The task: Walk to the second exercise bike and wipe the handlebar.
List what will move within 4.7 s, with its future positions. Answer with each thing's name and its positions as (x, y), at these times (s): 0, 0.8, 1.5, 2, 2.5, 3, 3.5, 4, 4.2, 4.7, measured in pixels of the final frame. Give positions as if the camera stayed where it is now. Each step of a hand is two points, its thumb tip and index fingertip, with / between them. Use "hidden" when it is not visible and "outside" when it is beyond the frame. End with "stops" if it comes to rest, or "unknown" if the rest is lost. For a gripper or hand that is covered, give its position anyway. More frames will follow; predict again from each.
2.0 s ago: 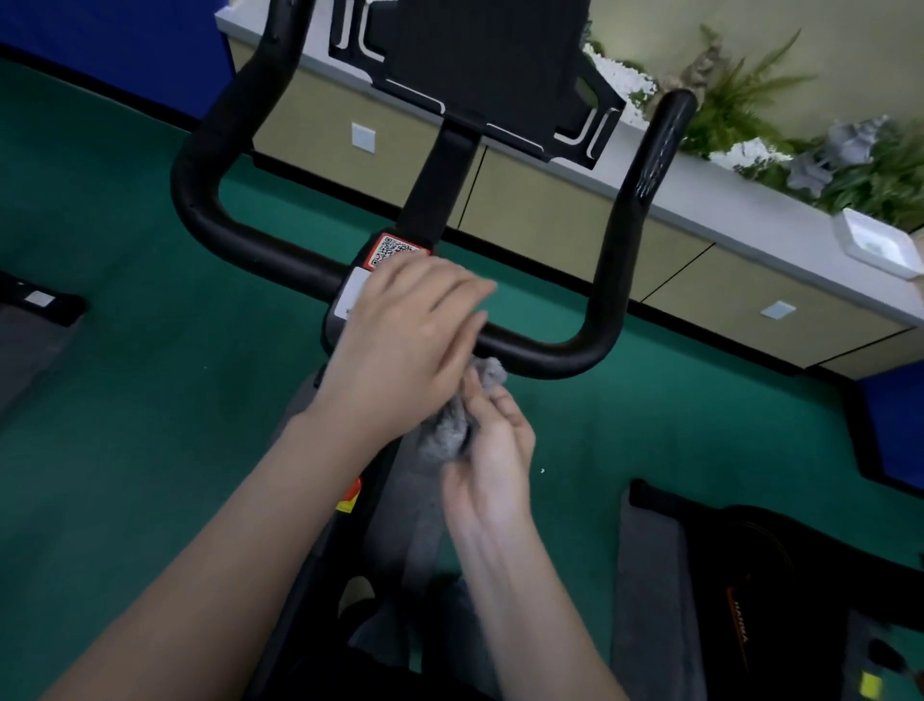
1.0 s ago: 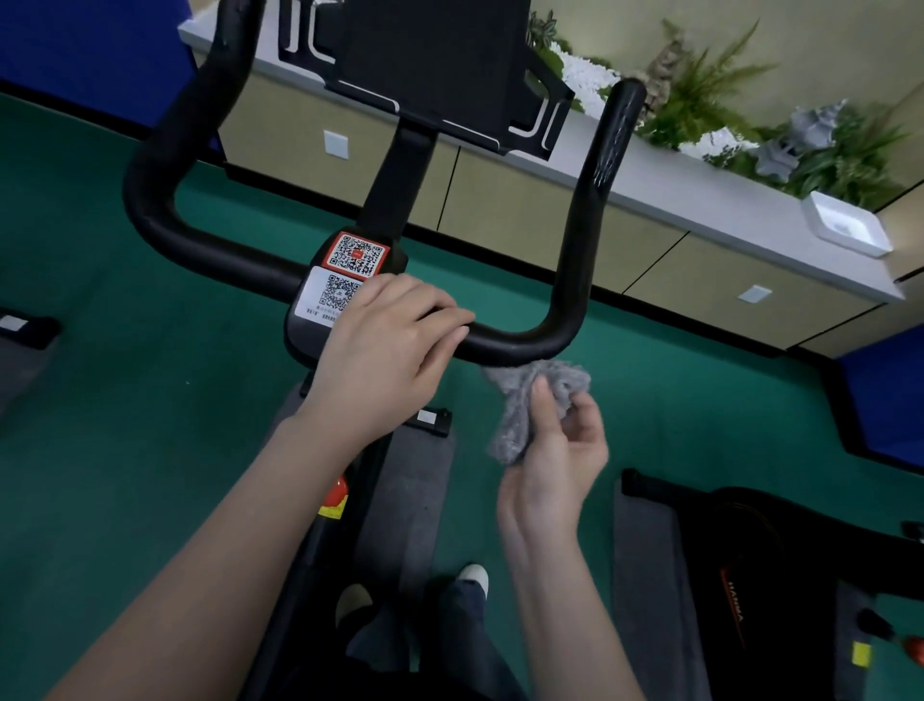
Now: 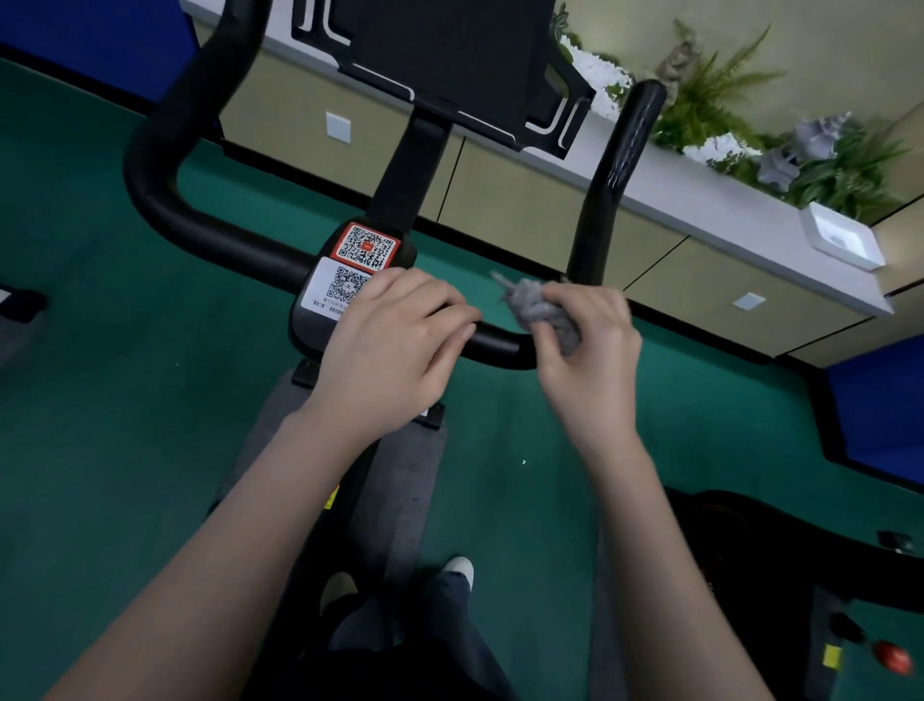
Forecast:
grey cleaning cloth: (539, 308) (525, 309) (591, 328) (536, 376) (534, 378) (607, 285) (574, 282) (542, 282) (545, 297) (545, 289)
left hand: (464, 318)/(469, 315) (465, 318)/(469, 312) (464, 316)/(472, 311) (465, 318)/(470, 310) (475, 313)/(471, 308) (565, 337)/(536, 329) (577, 341)/(549, 330) (577, 340)/(552, 327) (573, 340)/(552, 323) (569, 341)/(542, 330)
right hand: (543, 321)/(535, 297) (503, 310)/(494, 315) (593, 342)/(614, 324) (558, 361)/(562, 349) (554, 351)/(543, 325) (607, 300)/(620, 286) (577, 290)/(575, 270) (538, 277)/(532, 274) (533, 306)/(533, 306) (538, 282)/(540, 286)

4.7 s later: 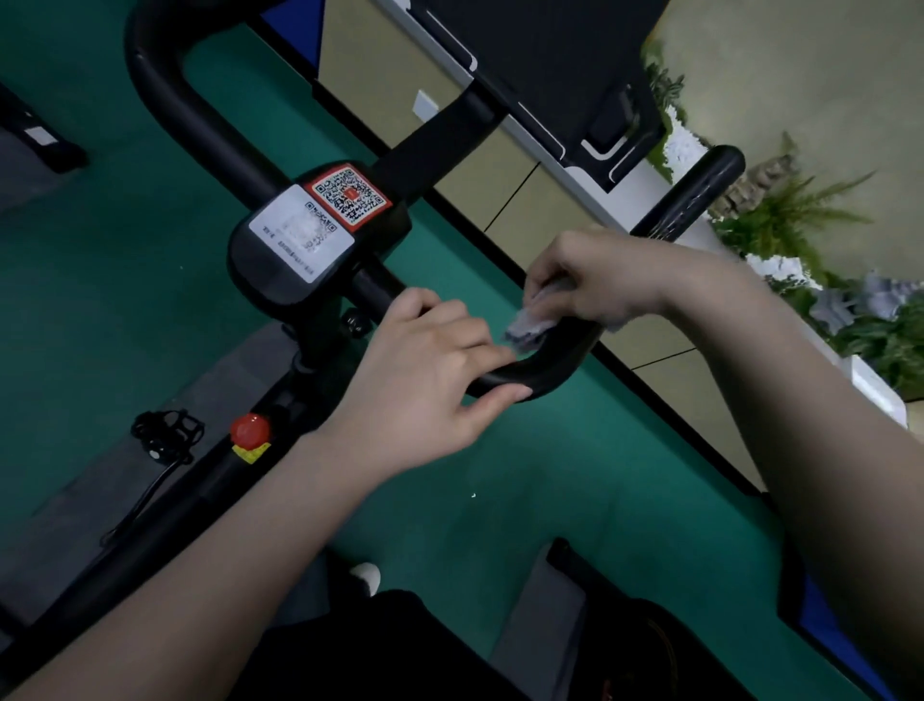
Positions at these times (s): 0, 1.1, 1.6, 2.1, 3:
grey cleaning cloth: (534, 321) (549, 306) (575, 313) (601, 320) (598, 258)
left hand: (530, 383)/(510, 360) (529, 377)/(510, 362) (617, 355)/(598, 295) (622, 326)/(594, 286) (607, 328)/(584, 286)
right hand: (530, 310)/(531, 316) (556, 335)/(559, 318) unknown

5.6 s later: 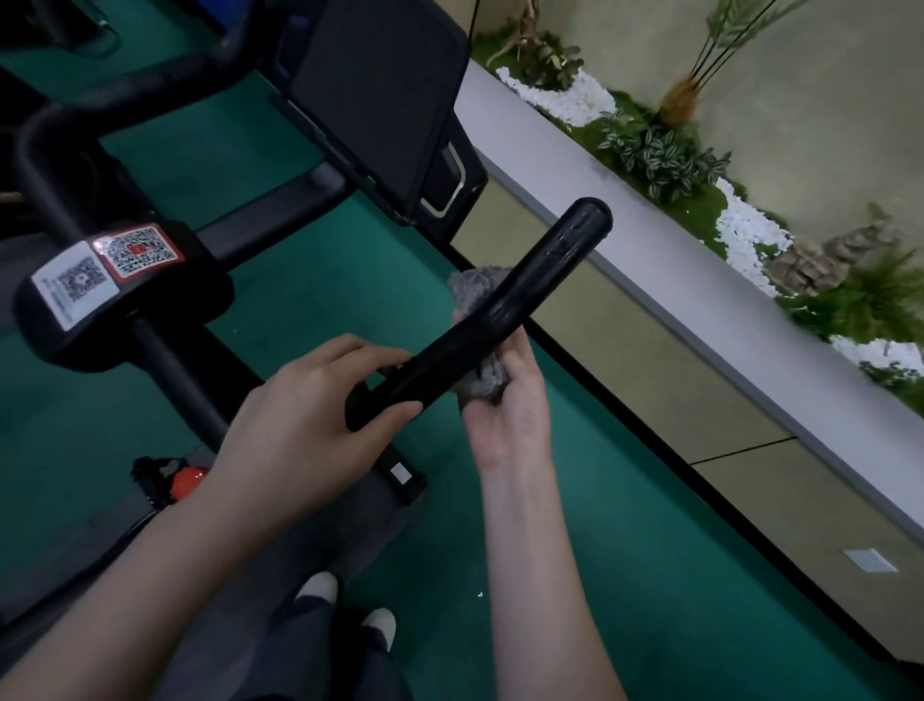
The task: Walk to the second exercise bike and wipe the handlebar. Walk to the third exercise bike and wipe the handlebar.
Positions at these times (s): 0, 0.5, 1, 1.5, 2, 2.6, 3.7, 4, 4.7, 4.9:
grey cleaning cloth: hidden (538, 333) (587, 248) (491, 258) (489, 280) (494, 285) (571, 295) (555, 322) (716, 439) (791, 499)
left hand: (424, 400)/(419, 351) (489, 346)/(483, 303) (490, 344)/(486, 302) (493, 343)/(481, 300) (495, 343)/(482, 301) (494, 342)/(483, 295) (515, 320)/(516, 263) (519, 319)/(520, 266) (584, 366)/(581, 318) (658, 447)/(655, 401)

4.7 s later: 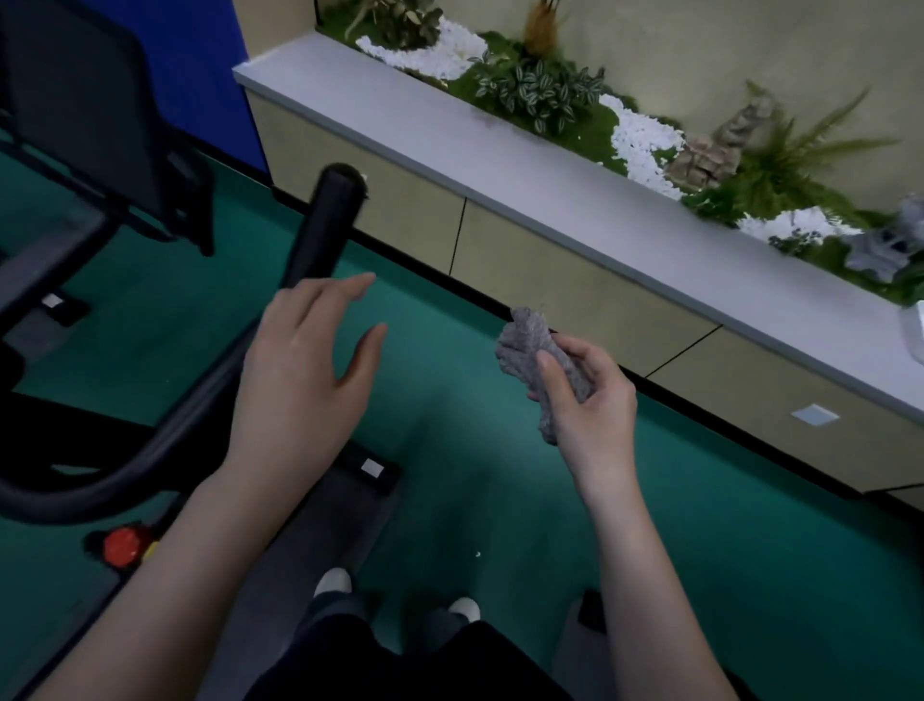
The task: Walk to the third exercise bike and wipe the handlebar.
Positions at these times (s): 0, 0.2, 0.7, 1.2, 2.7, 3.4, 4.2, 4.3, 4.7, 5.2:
grey cleaning cloth: (534, 358) (620, 392) (774, 471) (720, 334) (563, 113) (413, 67) outside outside outside outside
left hand: (372, 328)/(361, 283) (487, 381)/(479, 339) (641, 447)/(632, 409) (623, 355)/(605, 323) (523, 176)/(493, 165) (387, 137)/(354, 137) (287, 57)/(252, 60) (269, 58)/(234, 61) (157, 57)/(119, 66) (51, 74)/(9, 91)
right hand: (540, 353)/(547, 339) (627, 386)/(629, 373) (785, 474)/(787, 459) (724, 339)/(725, 325) (566, 113)/(560, 107) (417, 65)/(408, 60) outside outside outside outside

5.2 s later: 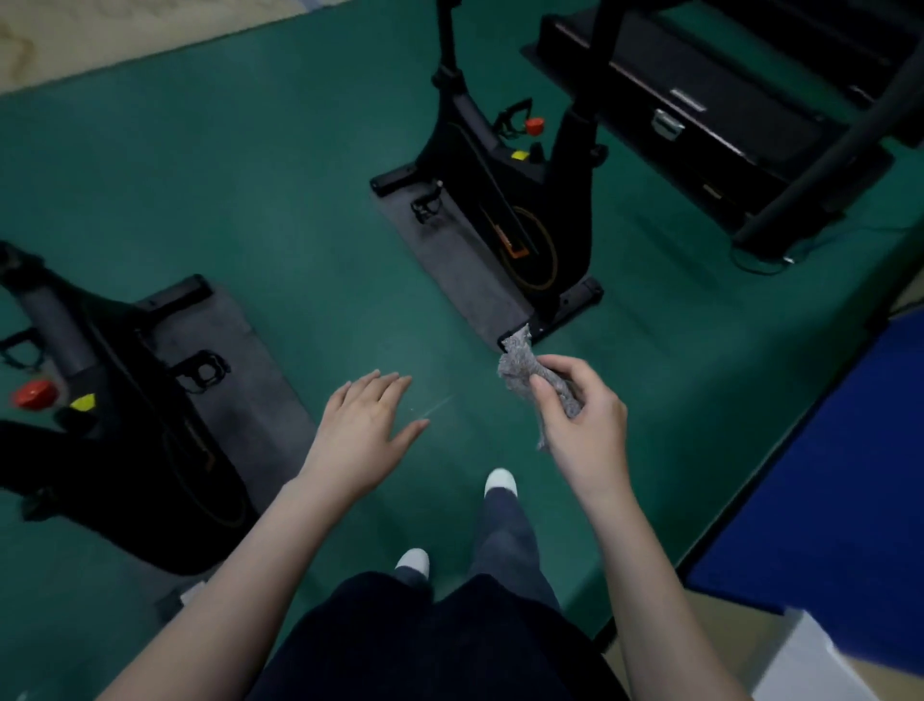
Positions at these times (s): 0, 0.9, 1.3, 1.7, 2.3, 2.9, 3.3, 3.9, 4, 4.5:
grey cleaning cloth: (528, 370) (495, 178) (384, 125) (267, 113) (144, 76) (72, 71) outside outside outside outside
left hand: (425, 415)/(407, 368) (422, 269)/(380, 250) (334, 216)/(291, 208) (252, 197)/(205, 197) (180, 172)/(130, 196) (147, 167)/(103, 203) (78, 193)/(34, 234) (37, 253)/(10, 311) (32, 264)/(13, 326) (12, 292)/(32, 351)
right hand: (534, 382)/(533, 364) (502, 182)/(495, 173) (391, 128)/(383, 119) (275, 117)/(263, 109) (153, 76)/(136, 72) (85, 71)/(68, 71) outside outside outside outside

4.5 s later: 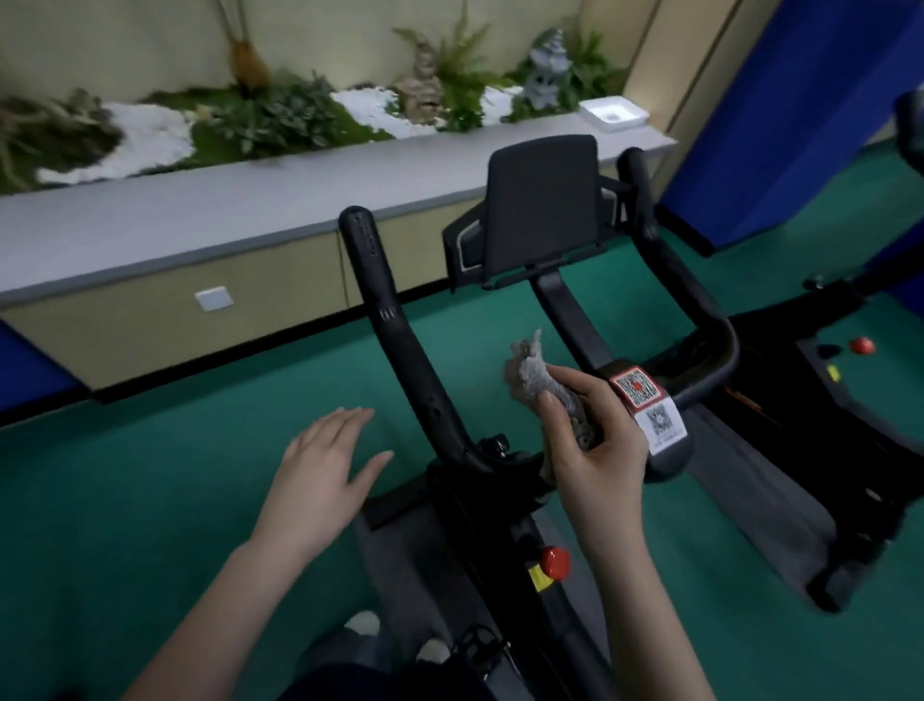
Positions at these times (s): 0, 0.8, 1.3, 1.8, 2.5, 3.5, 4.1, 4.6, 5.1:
grey cleaning cloth: (540, 382) (327, 196) (372, 226) (391, 255) (325, 208) (337, 300) (381, 323) (413, 308) (413, 303)
left hand: (389, 451)/(371, 401) (359, 295)/(347, 259) (356, 291)/(344, 252) (354, 286)/(347, 253) (361, 281)/(355, 255) (383, 339)/(379, 322) (374, 353)/(376, 331) (380, 344)/(385, 329) (369, 332)/(367, 305)
right hand: (545, 395)/(546, 374) (352, 217)/(338, 193) (382, 247)/(382, 214) (387, 239)/(362, 253) (337, 195)/(325, 198) (343, 286)/(338, 303) (409, 344)/(387, 322) (420, 324)/(409, 305) (413, 315)/(397, 306)

